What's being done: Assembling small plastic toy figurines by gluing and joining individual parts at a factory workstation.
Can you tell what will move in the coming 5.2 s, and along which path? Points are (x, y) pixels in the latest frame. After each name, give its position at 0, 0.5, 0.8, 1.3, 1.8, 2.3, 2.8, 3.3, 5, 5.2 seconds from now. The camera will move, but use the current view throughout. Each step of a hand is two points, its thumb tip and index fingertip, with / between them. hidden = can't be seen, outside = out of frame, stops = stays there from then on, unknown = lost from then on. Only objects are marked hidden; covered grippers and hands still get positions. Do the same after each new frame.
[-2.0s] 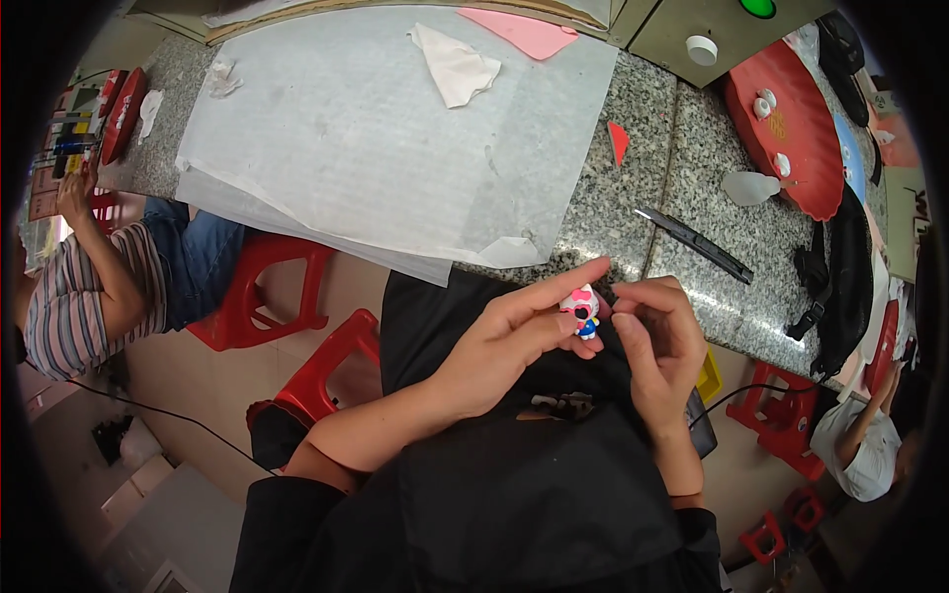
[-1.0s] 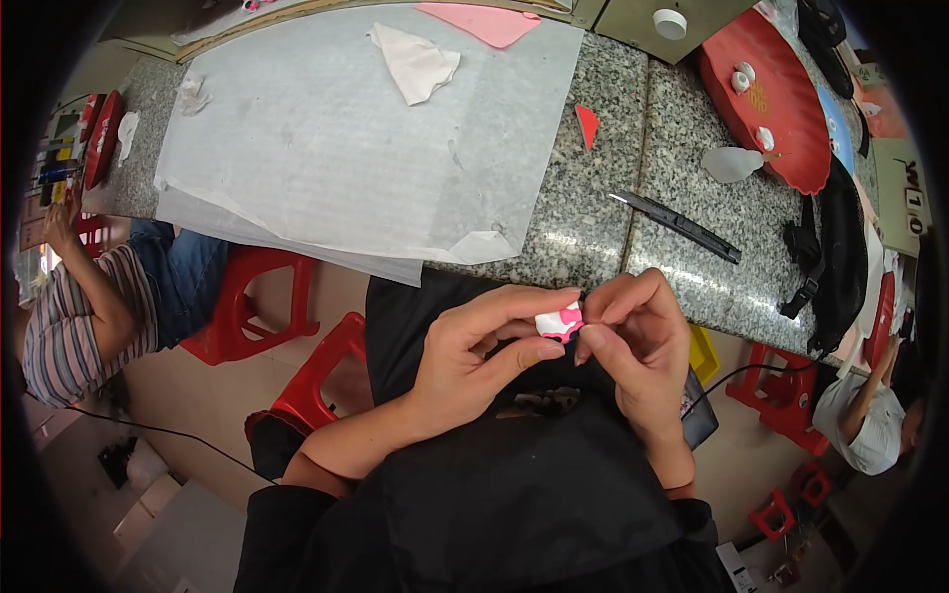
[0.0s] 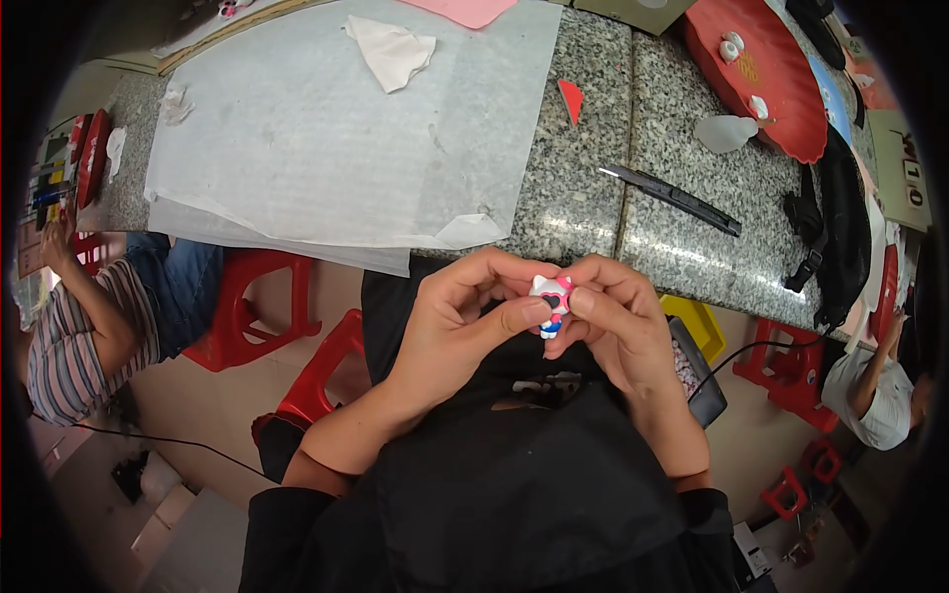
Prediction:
small white cat figurine with pink bow and blue body: (552, 302) (543, 296) (549, 285) (549, 299) (525, 278) (550, 263) (558, 276) (559, 284) (562, 301) (563, 303)
tiny pink toy sunglasses: (553, 302) (544, 292) (548, 300) (558, 316) (503, 311) (528, 290) (539, 310) (544, 317) (543, 341) (544, 341)
translucent plastic glue bottle: (725, 133) (725, 133) (725, 133) (725, 133) (725, 133) (766, 173) (749, 284) (718, 305) (687, 434) (691, 432)
left hand: (544, 307)/(551, 274) (536, 297)/(541, 268) (534, 305)/(546, 261) (533, 324)/(542, 291) (505, 305)/(515, 298) (519, 281)/(523, 276) (531, 307)/(550, 301) (535, 312)/(553, 302) (534, 333)/(552, 333) (534, 333)/(552, 333)
right hand: (577, 292)/(556, 286) (569, 280)/(545, 282) (565, 289)/(552, 278) (562, 329)/(584, 306) (745, 213)/(798, 189) (763, 187)/(783, 162) (756, 323)/(755, 271) (681, 367)/(729, 299) (599, 479)/(709, 430) (598, 479)/(709, 430)

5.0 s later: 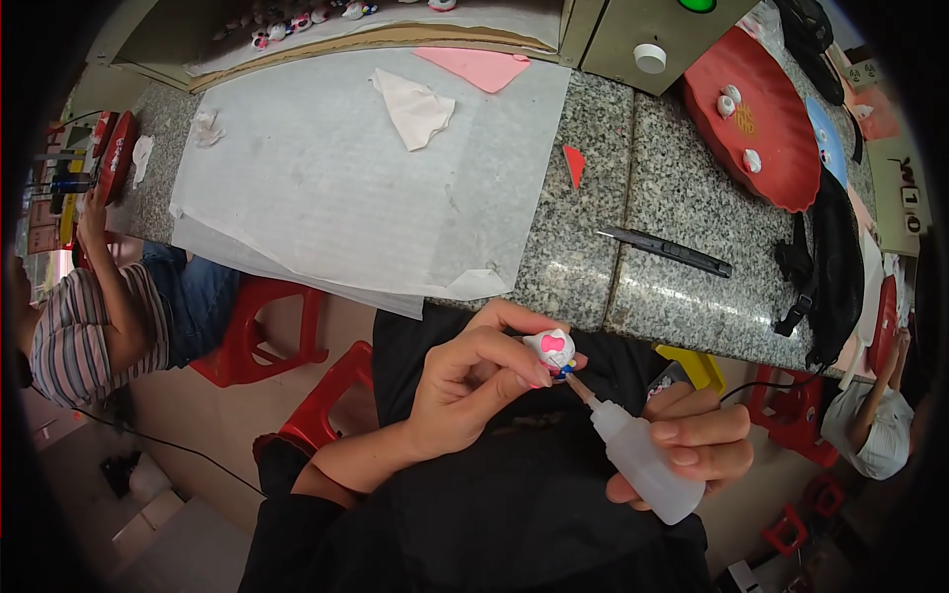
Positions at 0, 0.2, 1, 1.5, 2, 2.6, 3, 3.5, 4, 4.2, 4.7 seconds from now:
small white cat figurine with pink bow and blue body: (555, 351) (555, 353) (550, 349) (554, 353) (551, 350) (554, 347) (540, 332) (546, 336) (546, 351) (551, 357) (555, 364)
tiny pink toy sunglasses: (537, 384) (537, 384) hidden hidden hidden hidden (541, 350) (558, 354) (556, 369) (559, 373) (556, 380)
translucent plastic glue bottle: (647, 463) (650, 461) (644, 471) (639, 470) (647, 469) (679, 462) (720, 223) (711, 214) stops
left hand: (529, 377)/(545, 378) (529, 377)/(545, 378) (530, 373)/(547, 382) (532, 378)/(548, 386) (533, 382)/(536, 386) (533, 374)/(549, 378) (523, 353)/(531, 326) (533, 365)/(531, 322) (530, 378)/(532, 339) (535, 381)/(536, 344) (533, 380)/(541, 354)
right hand: (579, 503)/(674, 463) (579, 503)/(675, 463) (574, 500)/(664, 474) (571, 504)/(661, 473) (576, 502)/(665, 473) (600, 491)/(713, 466) (718, 235)/(752, 210) (621, 360)/(657, 352) (561, 375)/(583, 361) (563, 378)/(584, 363) (568, 382)/(588, 360)

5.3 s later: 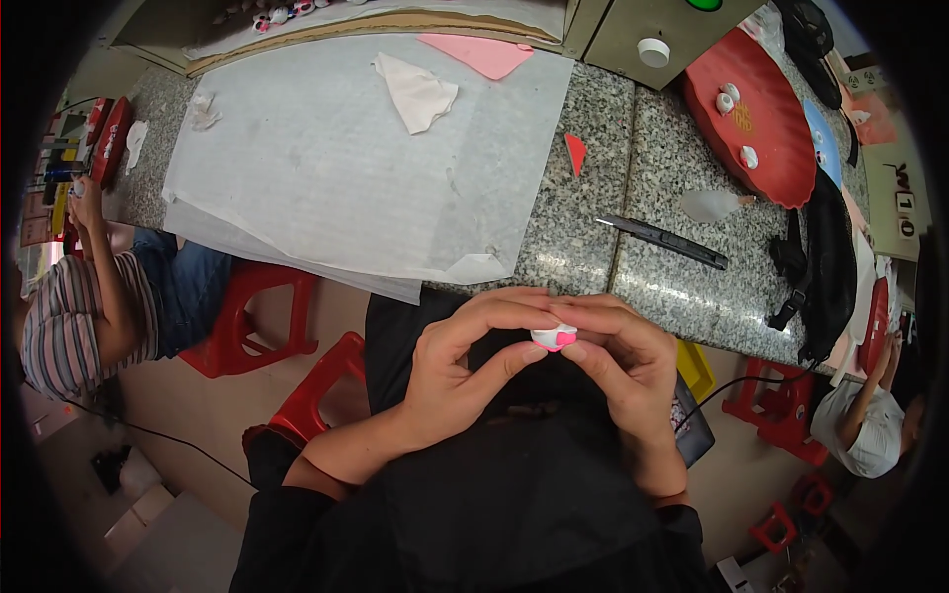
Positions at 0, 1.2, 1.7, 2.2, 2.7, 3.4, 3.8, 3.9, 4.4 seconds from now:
small white cat figurine with pink bow and blue body: (555, 337) (543, 332) (545, 329) (542, 327) (543, 325) (541, 325) (553, 308) (550, 308) (542, 332)
tiny pink toy sunglasses: (555, 348) (543, 343) hidden hidden hidden hidden (552, 319) stops
left hand: (540, 358)/(550, 316) (543, 357)/(537, 313) (544, 352)/(541, 308) (541, 347)/(534, 306) (542, 343)/(539, 304) (541, 343)/(538, 307) (543, 328)/(548, 289) (539, 326)/(545, 287) (537, 328)/(546, 299)
right hand: (569, 348)/(561, 310) (560, 349)/(552, 308) (559, 346)/(558, 302) (556, 344)/(554, 304) (556, 339)/(555, 303) (556, 340)/(555, 304) (570, 320)/(562, 284) (574, 316)/(562, 281) (568, 317)/(555, 314)

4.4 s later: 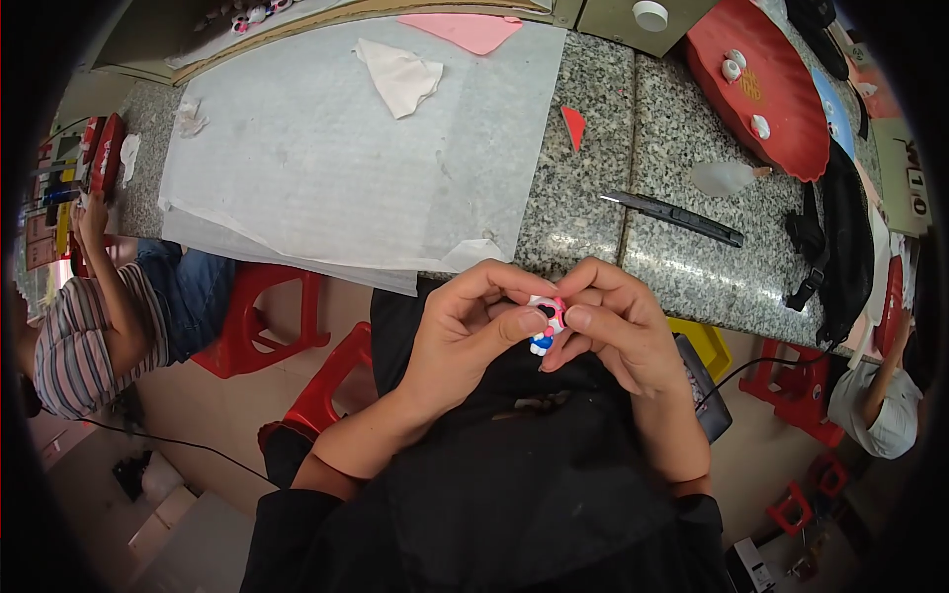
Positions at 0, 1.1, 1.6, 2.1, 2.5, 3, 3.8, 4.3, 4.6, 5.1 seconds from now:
small white cat figurine with pink bow and blue body: (546, 322) (547, 323) (545, 318) (551, 313) (553, 301) (555, 306) (567, 329) (569, 333) (568, 337) (573, 344)
tiny pink toy sunglasses: (550, 311) (554, 313) (552, 307) (558, 301) (559, 291) (565, 295) (578, 319) (578, 323) (577, 328) (580, 338)
right hand: (572, 304)/(559, 301) (569, 311)/(564, 305) (566, 307)/(561, 301) (573, 301)/(563, 292) (579, 293)/(566, 284) (575, 304)/(549, 272) (572, 332)/(555, 289) (572, 334)/(554, 291) (573, 341)/(558, 297) (582, 340)/(562, 291)

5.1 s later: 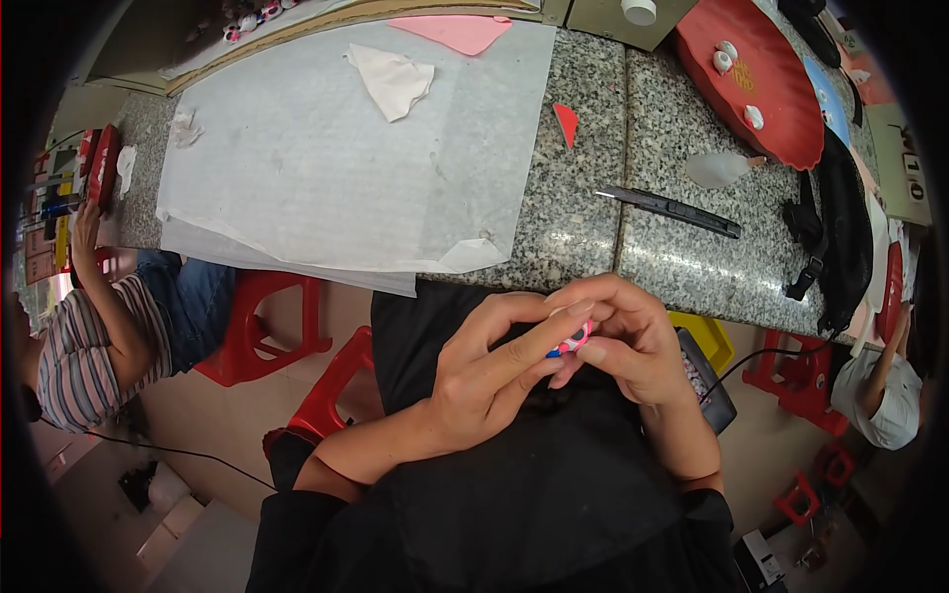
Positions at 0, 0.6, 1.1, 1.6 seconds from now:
small white cat figurine with pink bow and blue body: (572, 339) (559, 324) stops
tiny pink toy sunglasses: (580, 334) (565, 321) (562, 325) (556, 324)
left hand: (552, 358)/(579, 305) (548, 344)/(564, 295) (547, 348)/(560, 300) (550, 347)/(545, 305)
right hand: (581, 336)/(560, 287) (594, 321)/(566, 281) (582, 325)/(553, 281) (578, 323)/(547, 278)

